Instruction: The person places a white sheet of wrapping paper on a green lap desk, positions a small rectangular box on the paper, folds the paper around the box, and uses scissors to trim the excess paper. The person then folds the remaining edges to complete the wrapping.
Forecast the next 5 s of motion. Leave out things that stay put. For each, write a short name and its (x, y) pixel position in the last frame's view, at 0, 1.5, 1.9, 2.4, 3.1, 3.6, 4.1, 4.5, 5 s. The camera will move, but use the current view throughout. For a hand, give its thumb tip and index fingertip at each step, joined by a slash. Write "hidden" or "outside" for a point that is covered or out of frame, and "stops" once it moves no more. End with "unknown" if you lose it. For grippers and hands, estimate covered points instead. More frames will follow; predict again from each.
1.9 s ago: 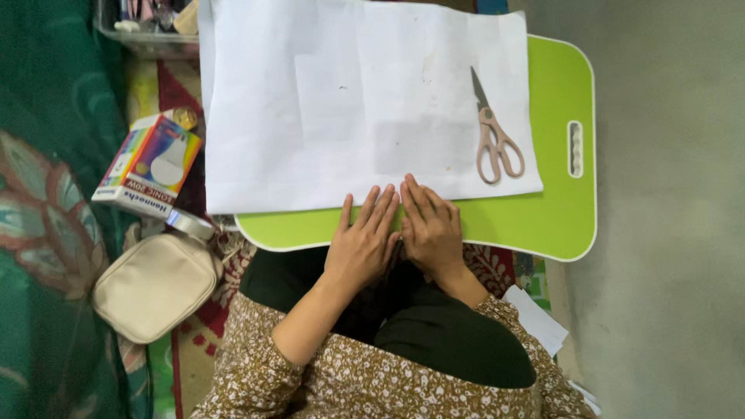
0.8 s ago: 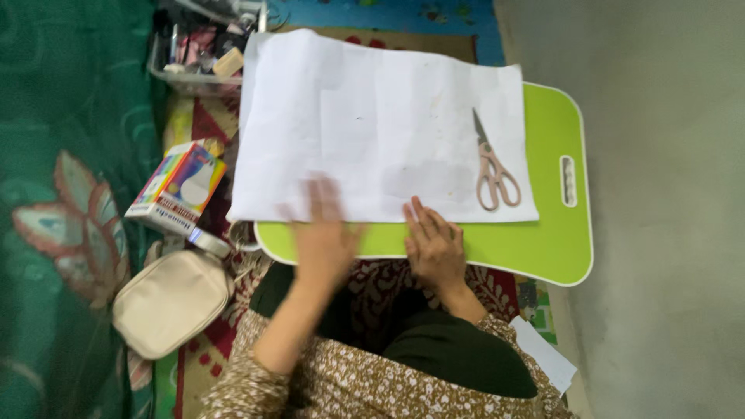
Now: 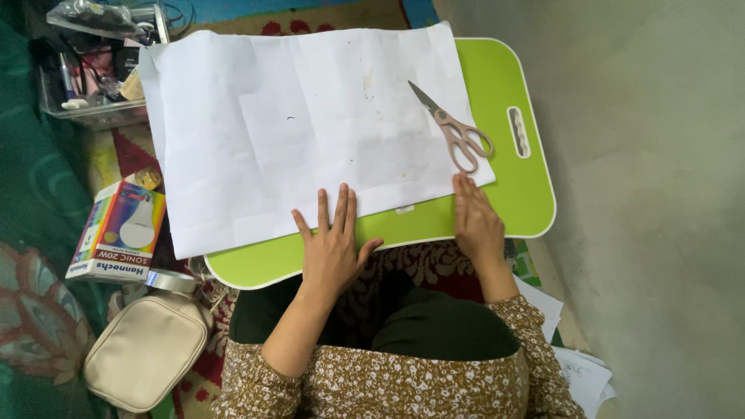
large folded white paper sheet: (317, 128) (317, 128) (317, 128) (331, 128) (295, 156) (354, 163) (306, 132) (276, 139) (272, 126)
pink-handled scissors: (448, 125) (499, 128) (506, 128) (501, 135) (502, 126) (449, 134) (427, 145) (426, 156) (417, 195)
left hand: (380, 241)/(349, 194) (307, 225)/(281, 188) (196, 255)/(189, 203) (197, 247)/(197, 199) (144, 276)/(142, 241) (352, 294)/(383, 277) (365, 244)/(371, 212) (397, 268)/(389, 200) (395, 242)/(381, 184)
right hand: (461, 195)/(457, 175) (504, 158)/(518, 140) (506, 160)/(520, 149) (502, 165)/(514, 153) (505, 155)/(508, 141) (458, 160)/(449, 149) (455, 167)/(431, 157) (467, 182)/(424, 186) (458, 201)/(415, 206)

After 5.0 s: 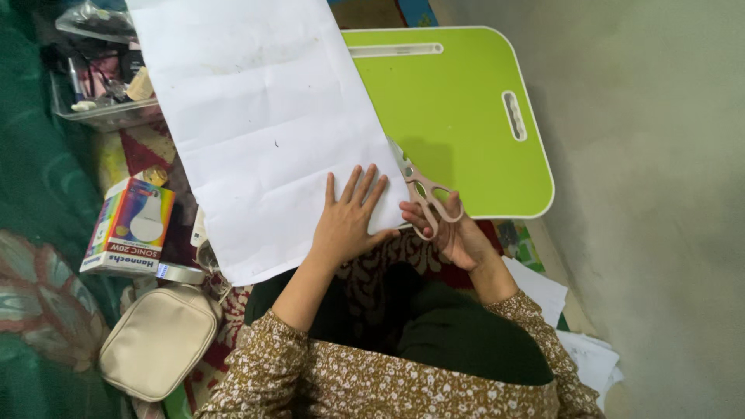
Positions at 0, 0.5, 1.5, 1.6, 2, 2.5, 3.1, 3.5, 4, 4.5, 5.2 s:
large folded white paper sheet: (270, 120) (266, 122) (244, 122) (245, 123) (245, 124) (245, 123) (245, 124) (237, 124) (211, 132) (223, 117) (232, 113)
pink-handled scissors: (419, 186) (425, 207) (423, 240) (426, 247) (431, 268) (434, 259) (436, 264) (433, 255) (419, 218) (400, 193) (416, 206)
left hand: (397, 235)/(381, 176) (396, 238)/(385, 181) (377, 229)/(363, 182) (377, 230)/(363, 183) (376, 228)/(360, 184) (375, 225)/(361, 183) (375, 225)/(361, 184) (375, 223)/(357, 180) (346, 194)/(360, 154) (340, 166)/(358, 122) (350, 190)/(380, 157)
right hand: (460, 192)/(417, 198) (452, 216)/(418, 241) (462, 260)/(411, 270) (467, 271)/(417, 279) (470, 289)/(424, 295) (476, 282)/(426, 291) (483, 288)/(432, 298) (480, 272)/(424, 292) (469, 227)/(406, 260) (442, 224)/(387, 238) (469, 213)/(416, 251)

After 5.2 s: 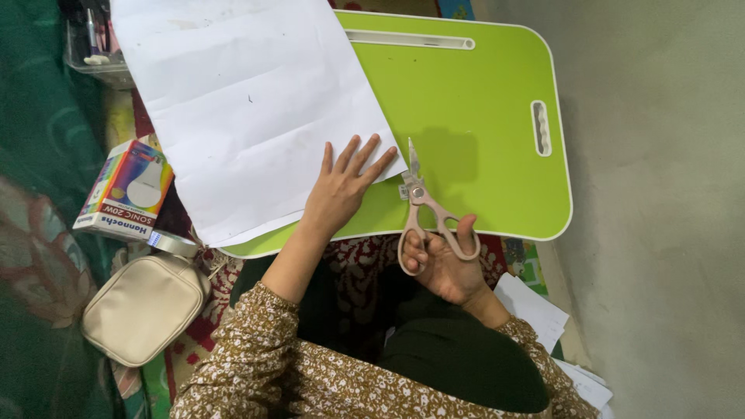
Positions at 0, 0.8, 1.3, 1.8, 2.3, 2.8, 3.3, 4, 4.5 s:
large folded white paper sheet: (251, 88) (254, 88) (253, 89) (256, 88) (249, 90) (249, 93) (253, 92) (257, 96) (262, 104)
left hand: (358, 178)/(392, 148) (361, 180)/(394, 151) (363, 180)/(394, 152) (358, 181)/(394, 154) (356, 186)/(390, 159) (358, 189)/(392, 161) (361, 190)/(395, 164) (356, 196)/(392, 171) (360, 212)/(397, 188)
right hand: (476, 216)/(416, 248) (479, 216)/(429, 249) (474, 217)/(432, 248) (465, 221)/(430, 250) (458, 215)/(415, 245) (455, 216)/(418, 247) (453, 218)/(423, 248) (456, 216)/(410, 246) (447, 213)/(407, 246)

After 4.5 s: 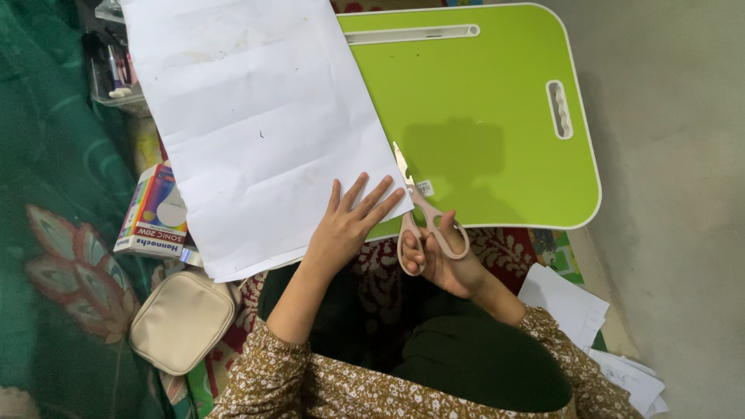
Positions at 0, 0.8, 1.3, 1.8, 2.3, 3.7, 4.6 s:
large folded white paper sheet: (261, 118) (260, 117) (261, 117) (263, 120) (265, 123) (264, 127) (275, 131)
pink-handled scissors: (417, 201) (418, 205) (419, 204) (417, 204) (417, 201) (412, 205) (439, 195)
left hand: (368, 215)/(402, 188) (367, 215)/(402, 189) (365, 216)/(401, 191) (366, 222)/(402, 197) (366, 229)/(405, 203) (367, 238)/(401, 207) (388, 248)/(387, 202)
right hand: (455, 211)/(417, 247) (445, 217)/(420, 250) (453, 212)/(419, 247) (457, 211)/(415, 250) (455, 208)/(412, 245) (437, 217)/(409, 249) (486, 208)/(429, 241)

